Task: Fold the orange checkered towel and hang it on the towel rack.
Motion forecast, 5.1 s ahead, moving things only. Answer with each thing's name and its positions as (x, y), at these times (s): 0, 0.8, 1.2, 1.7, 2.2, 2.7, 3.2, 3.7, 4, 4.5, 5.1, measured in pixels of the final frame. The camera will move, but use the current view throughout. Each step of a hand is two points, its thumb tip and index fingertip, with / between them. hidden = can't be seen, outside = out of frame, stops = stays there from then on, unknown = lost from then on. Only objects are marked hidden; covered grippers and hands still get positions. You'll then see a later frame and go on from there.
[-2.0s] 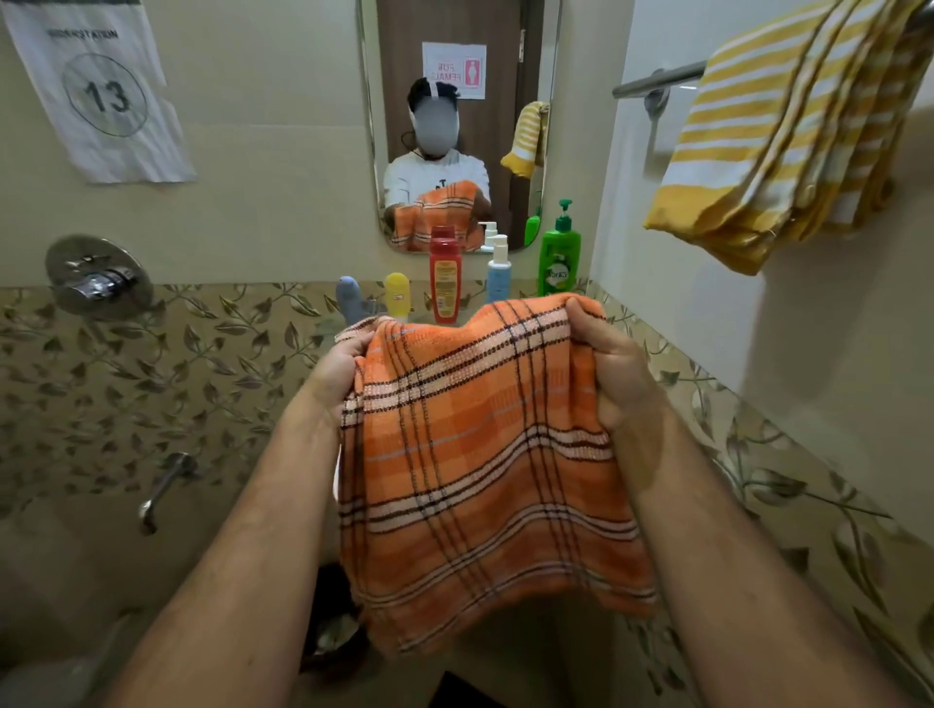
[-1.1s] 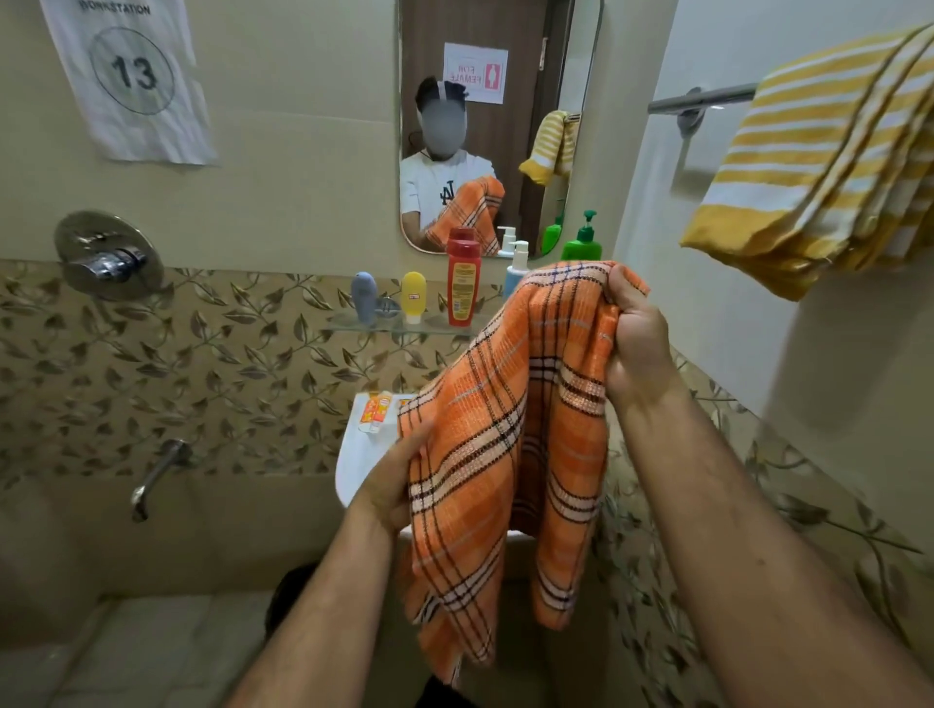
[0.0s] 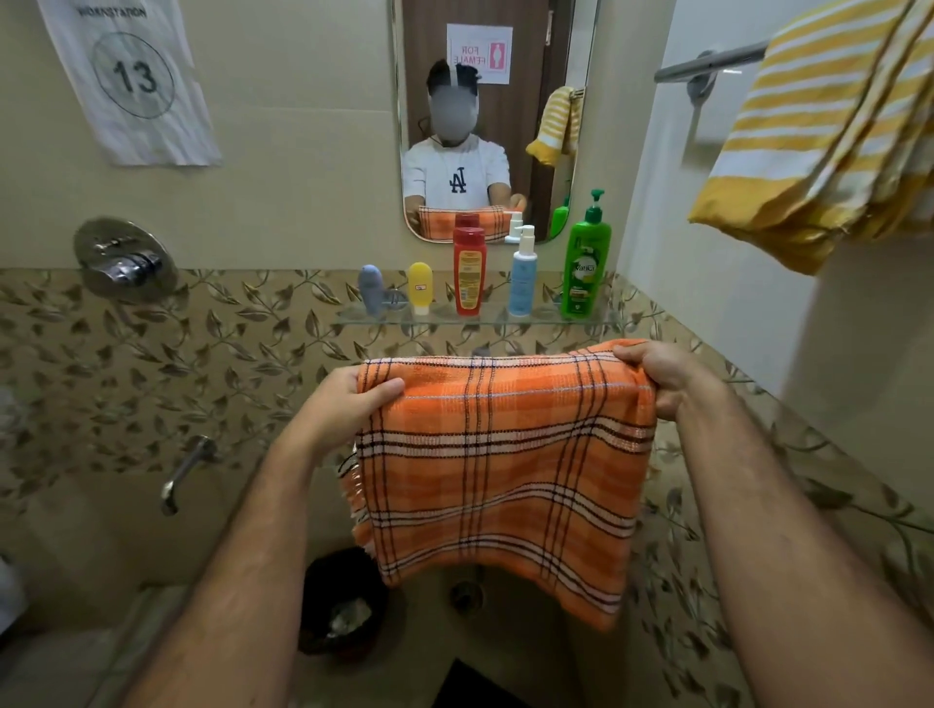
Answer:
orange checkered towel: (499, 470) (487, 459) (481, 453) (499, 449) (500, 451) (508, 440) (514, 417) (520, 446) (509, 438) (514, 454) (518, 453)
left hand: (402, 380)/(410, 379) (440, 320)/(432, 318) (401, 316)/(395, 319) (386, 404)/(374, 356) (380, 369)/(387, 345) (390, 380)/(403, 363) (390, 337)/(388, 328) (398, 349)/(396, 343) (392, 350)/(394, 343) (402, 367)/(393, 365) (390, 369)/(400, 380)
right hand: (615, 356)/(598, 359) (586, 389)/(571, 412) (579, 411)/(580, 401) (621, 330)/(597, 329) (604, 365)/(601, 322) (633, 351)/(627, 339) (641, 306)/(638, 302) (612, 329)/(622, 331) (611, 394)/(603, 358) (600, 362)/(608, 349) (607, 350)/(595, 351)

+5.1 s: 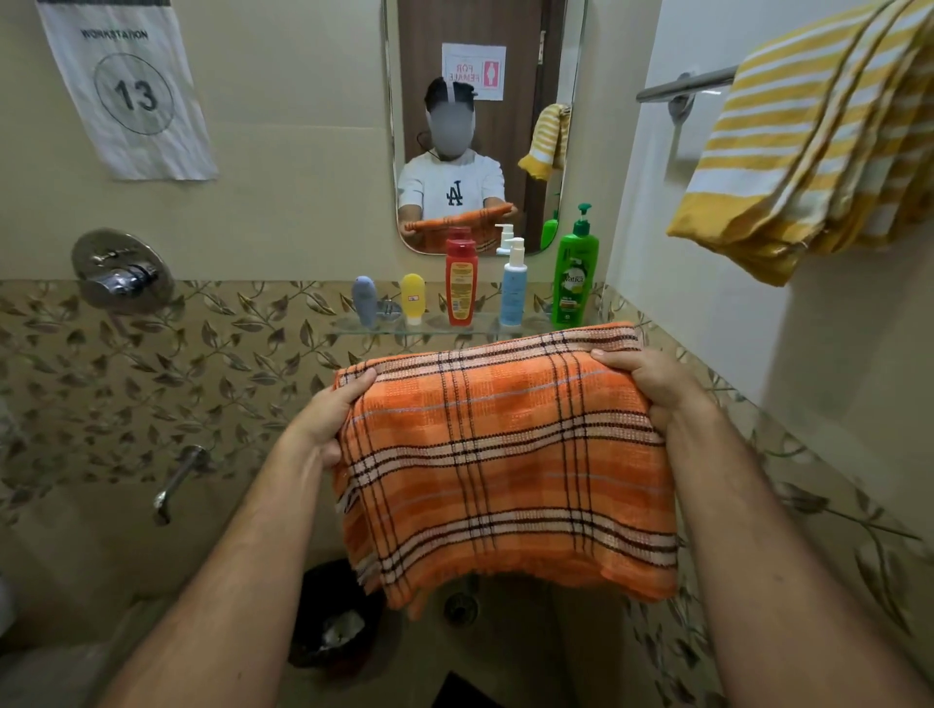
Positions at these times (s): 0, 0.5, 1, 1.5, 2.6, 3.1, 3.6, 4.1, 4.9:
orange checkered towel: (505, 460) (509, 434) (499, 443) (517, 423) (482, 426) (472, 415) (481, 407) (485, 363) (481, 386)
left hand: (380, 378)/(390, 388) (351, 379)/(405, 401) (368, 440)/(455, 442) (421, 364)/(448, 361) (375, 376)/(377, 391) (359, 393)/(367, 360) (371, 379)/(373, 351) (363, 375)/(346, 340) (351, 377)/(345, 364)
right hand: (590, 359)/(579, 360) (578, 306)/(560, 315) (565, 263)/(546, 268) (635, 286)/(589, 312) (582, 374)/(614, 308) (576, 386)/(609, 295) (595, 381)/(617, 306) (621, 314)/(609, 275) (594, 322)/(593, 304)

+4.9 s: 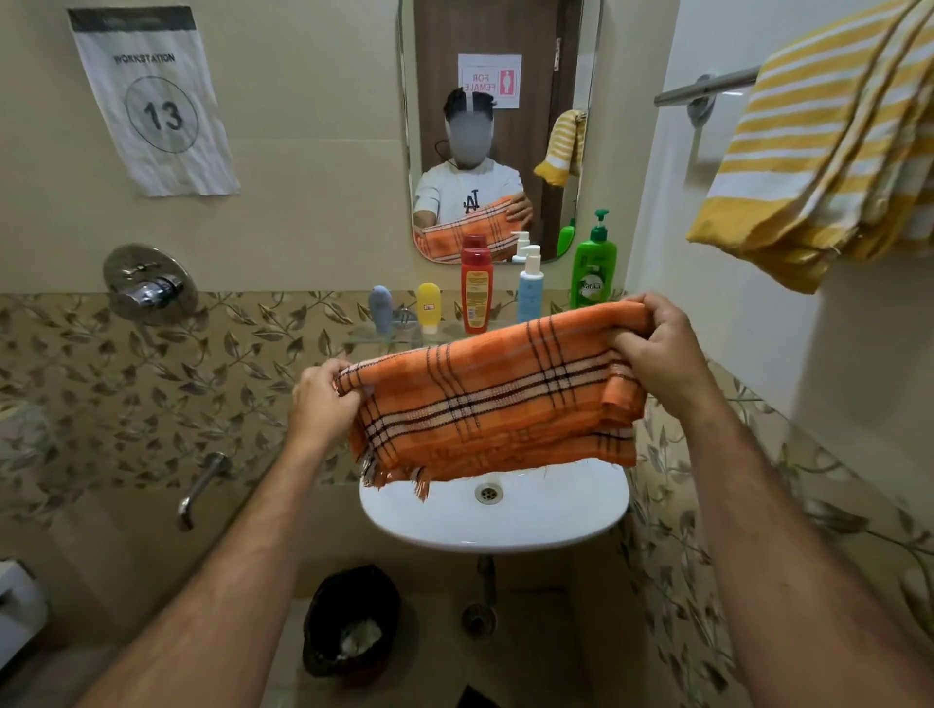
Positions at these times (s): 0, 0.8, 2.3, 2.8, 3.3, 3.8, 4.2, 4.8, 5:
orange checkered towel: (496, 397) (536, 400) (520, 480) (518, 494) (508, 501) (525, 498) (507, 484) (477, 466) (472, 477)
left hand: (367, 387)/(360, 375) (567, 404)/(555, 376) (519, 361)/(559, 391) unknown
right hand: (612, 332)/(610, 314) (566, 311)/(564, 295) (542, 379)/(542, 384) (509, 385)/(496, 341) (530, 374)/(535, 380) (533, 370)/(540, 371) (584, 406)/(589, 381) (528, 430)/(534, 406) (530, 433)/(549, 413)

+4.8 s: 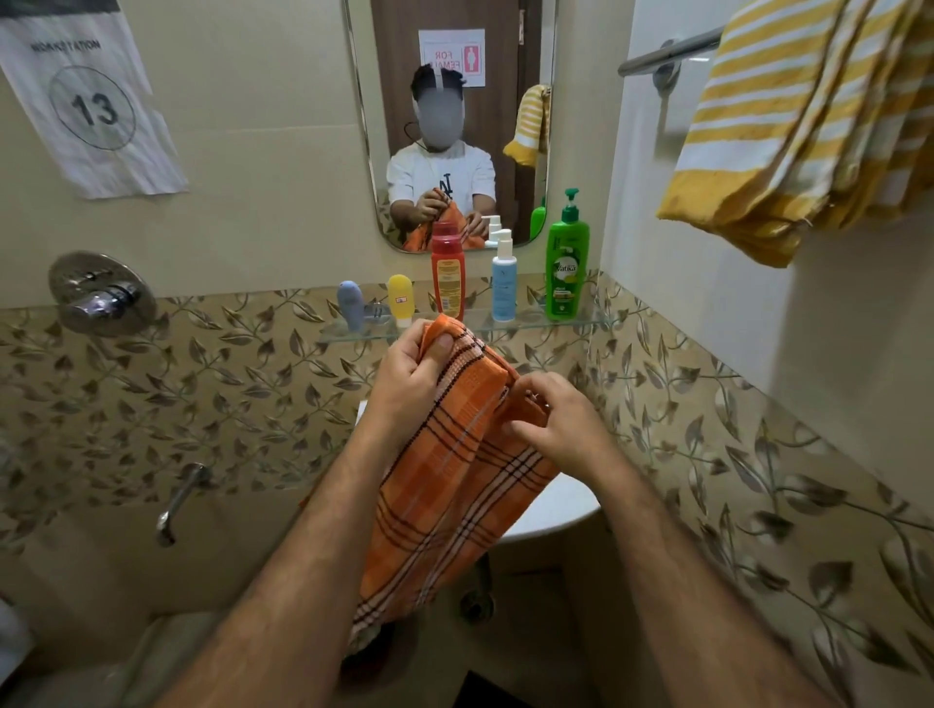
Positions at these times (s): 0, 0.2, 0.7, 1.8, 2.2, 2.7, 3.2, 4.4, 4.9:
orange checkered towel: (452, 467) (447, 478) (428, 458) (478, 474) (445, 494) (446, 506) (476, 446) (473, 465) (473, 424)
left hand: (449, 331)/(460, 341) (427, 330)/(442, 333) (363, 323)/(376, 331) (350, 353)/(366, 358) (358, 351)/(381, 358) (347, 343)/(366, 360) (343, 388)/(361, 394) (395, 392)/(411, 393) (376, 372)/(378, 390)
right hand: (504, 424)/(509, 400) (507, 427)/(525, 405) (553, 436)/(580, 443) (589, 362)/(576, 370) (538, 442)/(531, 442) (544, 441)/(525, 427) (522, 309)/(498, 325) (571, 411)/(584, 385) (574, 361)/(582, 326)

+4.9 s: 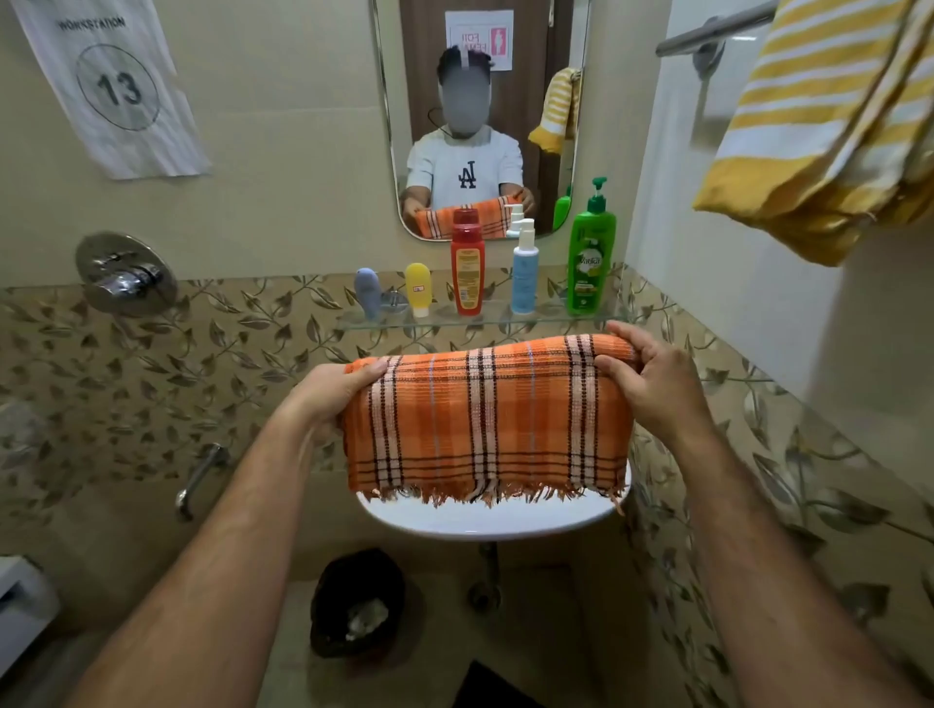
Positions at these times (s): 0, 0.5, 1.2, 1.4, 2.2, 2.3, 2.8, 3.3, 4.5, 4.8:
orange checkered towel: (487, 420) (498, 396) (456, 329) (461, 324) (526, 289) (535, 272) (578, 174) (696, 48) (709, 87) (707, 95)
left hand: (390, 363)/(392, 381) (403, 367)/(394, 319) (388, 308)/(370, 300) (397, 346)/(407, 319) (565, 224)/(568, 209) (570, 212)/(573, 198) (596, 88)/(598, 78) outside outside outside/(739, 24)
right hand: (596, 359)/(606, 322) (614, 351)/(617, 298) (581, 256)/(573, 248) (560, 222)/(549, 211) (567, 207)/(598, 167) (586, 211)/(616, 174) (599, 94)/(681, 39) outside (672, 68)/(735, 19) (646, 51)/(731, 58)

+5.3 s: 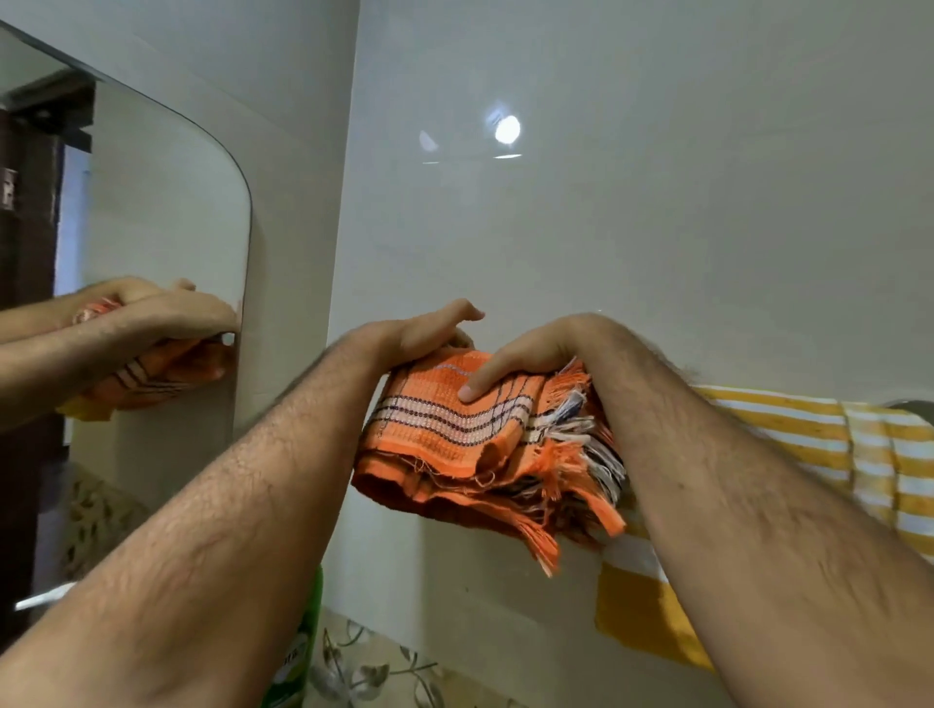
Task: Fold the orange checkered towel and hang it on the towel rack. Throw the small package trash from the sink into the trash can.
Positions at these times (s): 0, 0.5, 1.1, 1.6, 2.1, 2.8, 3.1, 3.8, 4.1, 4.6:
orange checkered towel: (485, 441) (492, 448) (498, 453) (485, 453) (535, 497) (535, 497) (535, 497) hidden hidden hidden
left hand: (484, 317)/(474, 374) (399, 331)/(403, 394) (455, 414)/(448, 399) (449, 429)/(421, 382) (424, 513)/(402, 440) outside unknown
right hand: (464, 412)/(491, 420) (482, 420)/(500, 430) (467, 437)/(491, 357) (449, 422)/(478, 341) (425, 485)/(425, 417) outside unknown

